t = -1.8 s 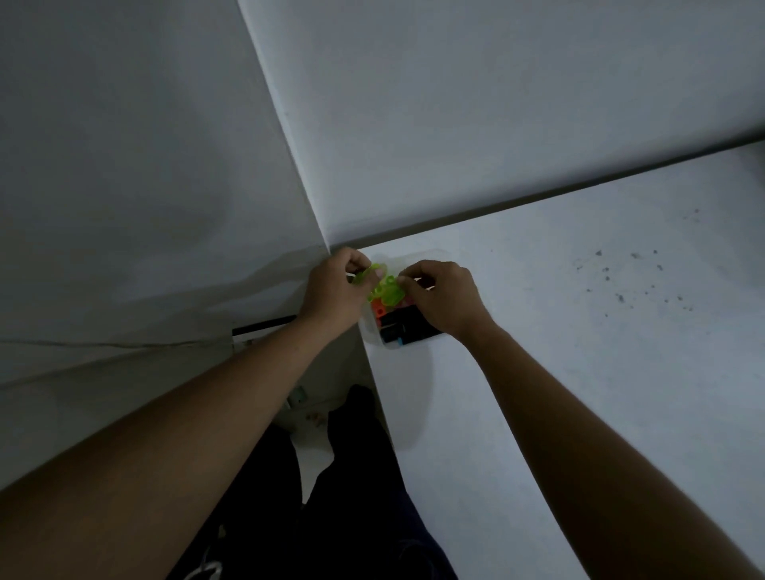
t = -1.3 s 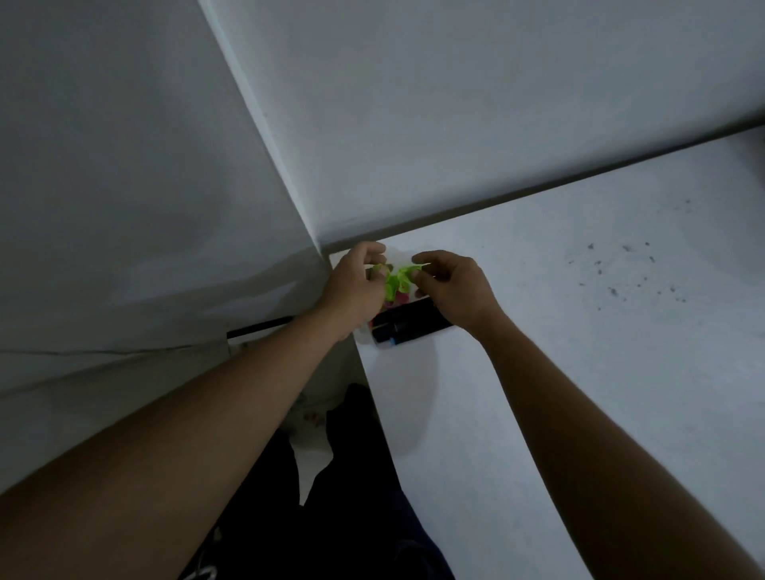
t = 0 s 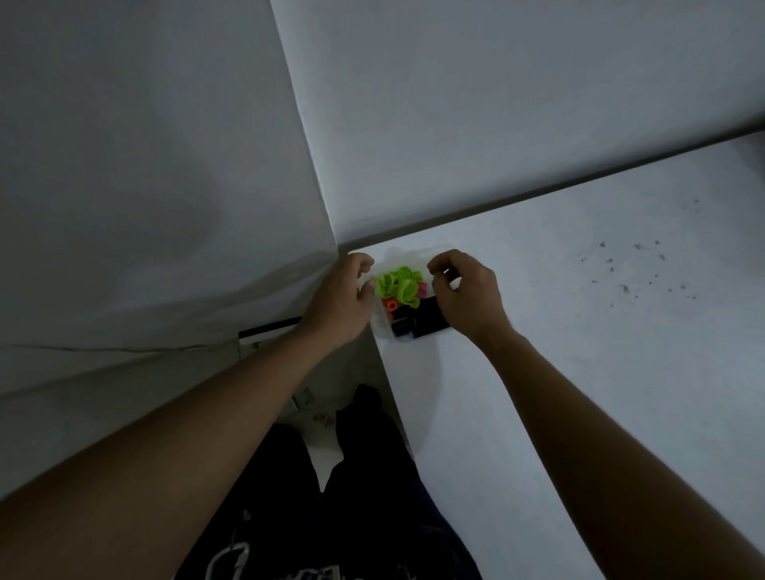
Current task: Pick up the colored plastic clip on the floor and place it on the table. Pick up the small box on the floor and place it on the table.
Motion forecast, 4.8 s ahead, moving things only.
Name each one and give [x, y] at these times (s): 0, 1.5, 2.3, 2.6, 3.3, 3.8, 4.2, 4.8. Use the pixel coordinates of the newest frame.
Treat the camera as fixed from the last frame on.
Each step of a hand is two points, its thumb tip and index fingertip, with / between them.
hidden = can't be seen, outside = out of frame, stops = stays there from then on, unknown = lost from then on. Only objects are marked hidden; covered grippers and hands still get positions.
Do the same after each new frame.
small purple clip: hidden [319, 417] [319, 417] [319, 417] [312, 419] [305, 421] [279, 422] [274, 425]
small orange and purple clips: hidden [317, 428] [317, 428] [317, 428] [326, 433] [316, 430] [298, 436] [294, 489]
left hand: [370, 279]/[372, 261] [267, 453]/[268, 445] [304, 437]/[305, 425] [308, 427]/[308, 421] [319, 418]/[324, 415] [306, 422]/[301, 426] [284, 425]/[283, 422] [274, 437]/[276, 417]
right hand: [441, 276]/[431, 269] [298, 456]/[304, 444] [317, 434]/[327, 412] [322, 426]/[329, 414] [329, 431]/[334, 421] [317, 430]/[326, 417] [300, 431]/[311, 416] [301, 464]/[316, 438]

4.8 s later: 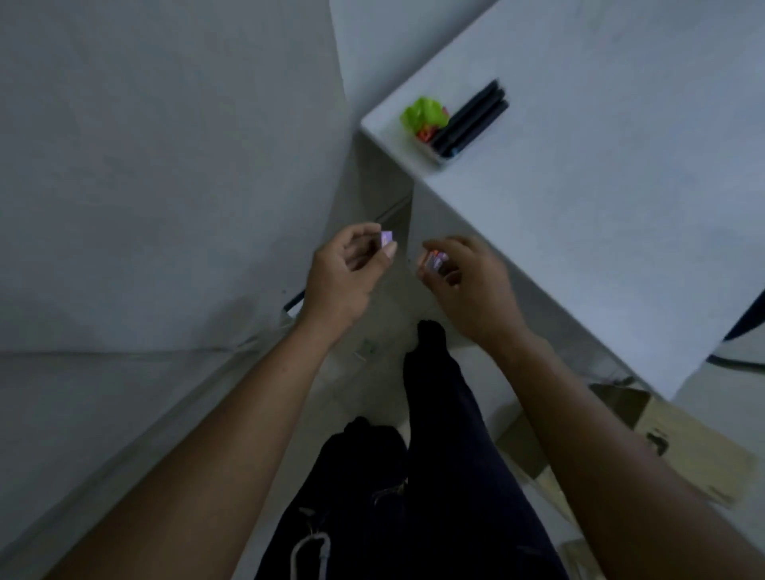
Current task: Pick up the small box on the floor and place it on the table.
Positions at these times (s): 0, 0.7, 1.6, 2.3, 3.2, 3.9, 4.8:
small purple clip: [385, 239] [422, 97] [415, 83] [425, 71] [463, 89] [451, 114] [451, 114]
small orange and purple clips: [434, 261] [458, 85] [445, 106] [441, 124] stops
left hand: [390, 249]/[382, 235] [431, 83]/[423, 77] [431, 62]/[422, 54] [444, 37]/[425, 33] [427, 34]/[413, 40] [409, 106]/[396, 108] [410, 112]/[396, 109]
right hand: [423, 267]/[424, 245] [464, 89]/[445, 60] [454, 82]/[449, 83] [463, 52]/[452, 57] [477, 74]/[465, 58] [471, 79]/[458, 71] [472, 91]/[453, 74]

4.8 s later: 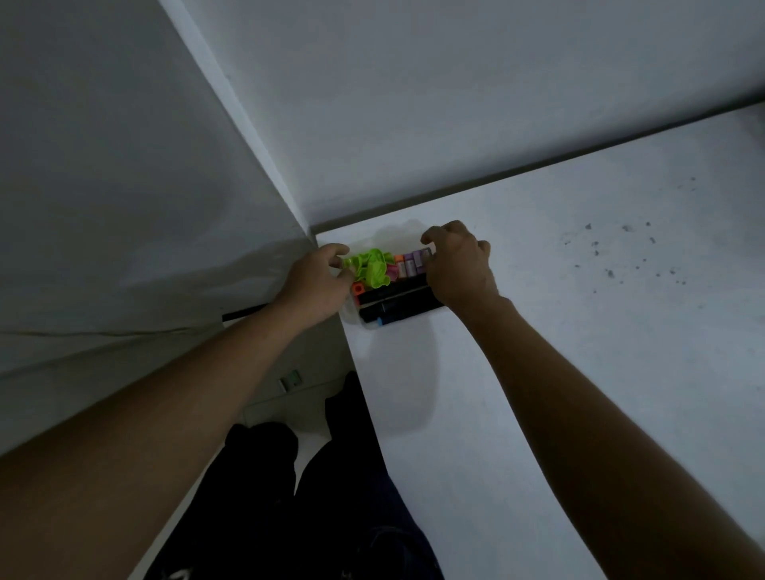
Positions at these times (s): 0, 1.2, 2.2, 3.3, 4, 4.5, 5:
small blue box: [285, 384] [285, 384] [285, 384] [269, 391] [165, 453] [248, 373] [360, 270]
small green box: [294, 379] [294, 379] [294, 379] [288, 388] [227, 449] [331, 395] [425, 278]
left hand: [352, 266]/[349, 247] [215, 359]/[221, 343] [268, 400]/[264, 386] [277, 401]/[268, 381] [166, 480]/[162, 435] [245, 403]/[242, 356] [360, 291]/[360, 256]
right hand: [434, 265]/[426, 237] [255, 356]/[250, 342] [290, 401]/[291, 387] [282, 396]/[295, 384] [217, 465]/[245, 440] [317, 409]/[338, 390] [411, 280]/[435, 275]

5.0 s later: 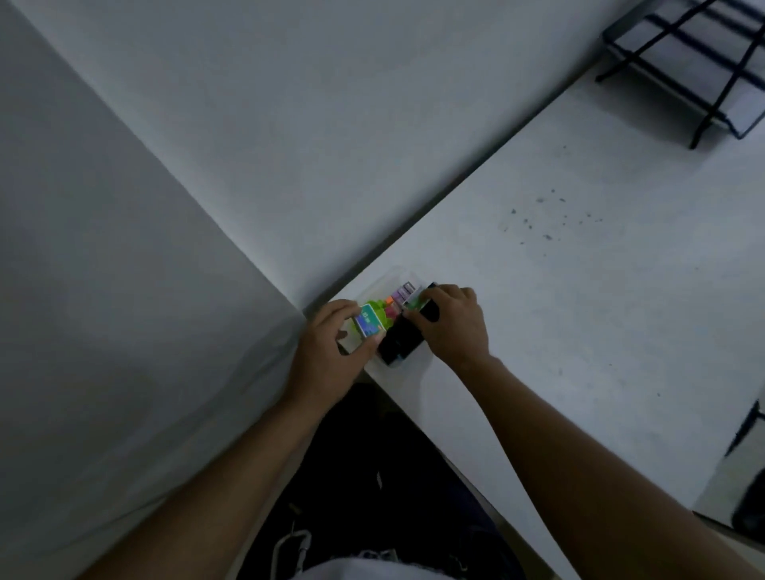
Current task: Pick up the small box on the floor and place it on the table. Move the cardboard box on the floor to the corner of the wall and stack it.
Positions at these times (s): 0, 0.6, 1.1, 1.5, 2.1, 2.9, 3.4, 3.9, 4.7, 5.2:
small blue box: [368, 321] [378, 262] [394, 278] [406, 272] [402, 280] stops
small green box: [417, 304] [404, 293] [407, 296] [407, 296] [407, 296] [407, 296] [407, 296] hidden hidden hidden
left hand: [377, 336]/[363, 310] [385, 273]/[375, 254] [393, 290]/[402, 263] [395, 285]/[400, 279] [401, 288]/[408, 275] [420, 267]/[421, 263] [630, 431]/[632, 403] outside outside outside
right hand: [408, 311]/[423, 299] [404, 298]/[413, 284] [428, 288]/[427, 278] [422, 287]/[423, 278] [423, 287]/[422, 273] [449, 289]/[453, 276] [639, 455]/[658, 437] outside outside outside

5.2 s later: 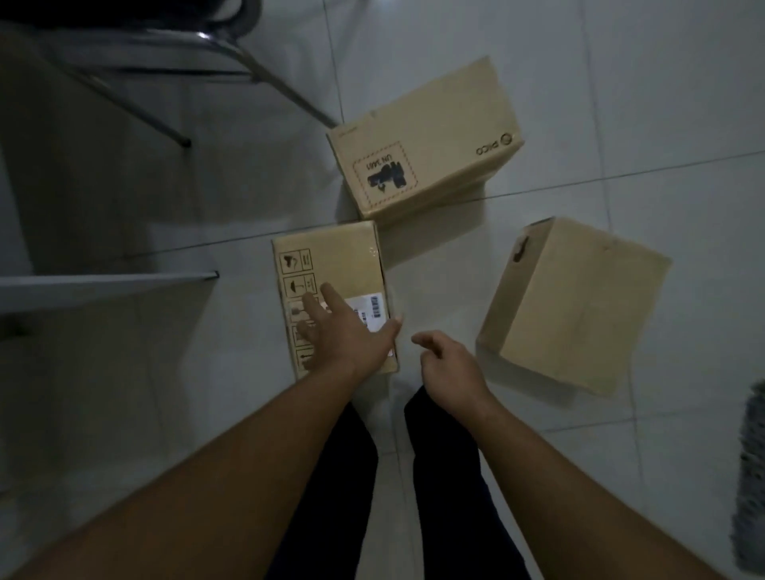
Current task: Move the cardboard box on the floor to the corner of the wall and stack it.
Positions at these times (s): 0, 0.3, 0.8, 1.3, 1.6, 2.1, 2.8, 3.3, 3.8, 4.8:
cardboard box with white label: [333, 299] [323, 299] [301, 310] [326, 300] [326, 295] [194, 392] outside outside outside outside
left hand: [401, 314]/[321, 282] [406, 295]/[307, 270] [313, 308]/[259, 289] [275, 309]/[236, 288] [204, 312]/[202, 299] outside unknown
right hand: [427, 350]/[413, 336] [413, 340]/[403, 322] [394, 330]/[394, 324] [379, 309]/[413, 310] [393, 301]/[423, 298] [296, 463]/[362, 339] unknown

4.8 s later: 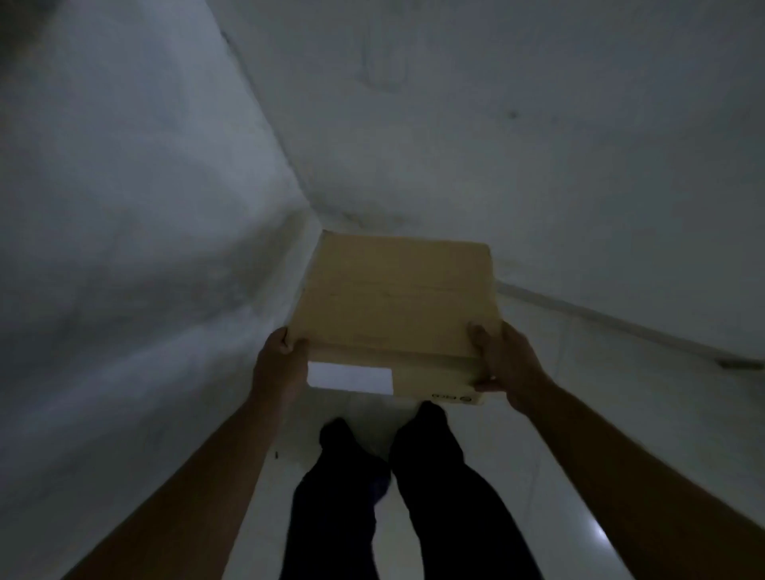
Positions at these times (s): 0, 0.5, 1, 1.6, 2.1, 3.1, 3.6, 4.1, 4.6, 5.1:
cardboard box with white label: [397, 311] [371, 291] [352, 274] [356, 282] [356, 282] hidden hidden hidden hidden hidden
left hand: [306, 338]/[301, 330] [323, 314]/[312, 306] [330, 302]/[327, 291] [398, 313]/[393, 316] outside/[734, 552] unknown
right hand: [472, 320]/[486, 323] [410, 306]/[422, 307] [379, 304]/[399, 299] [428, 321]/[436, 320] outside unknown

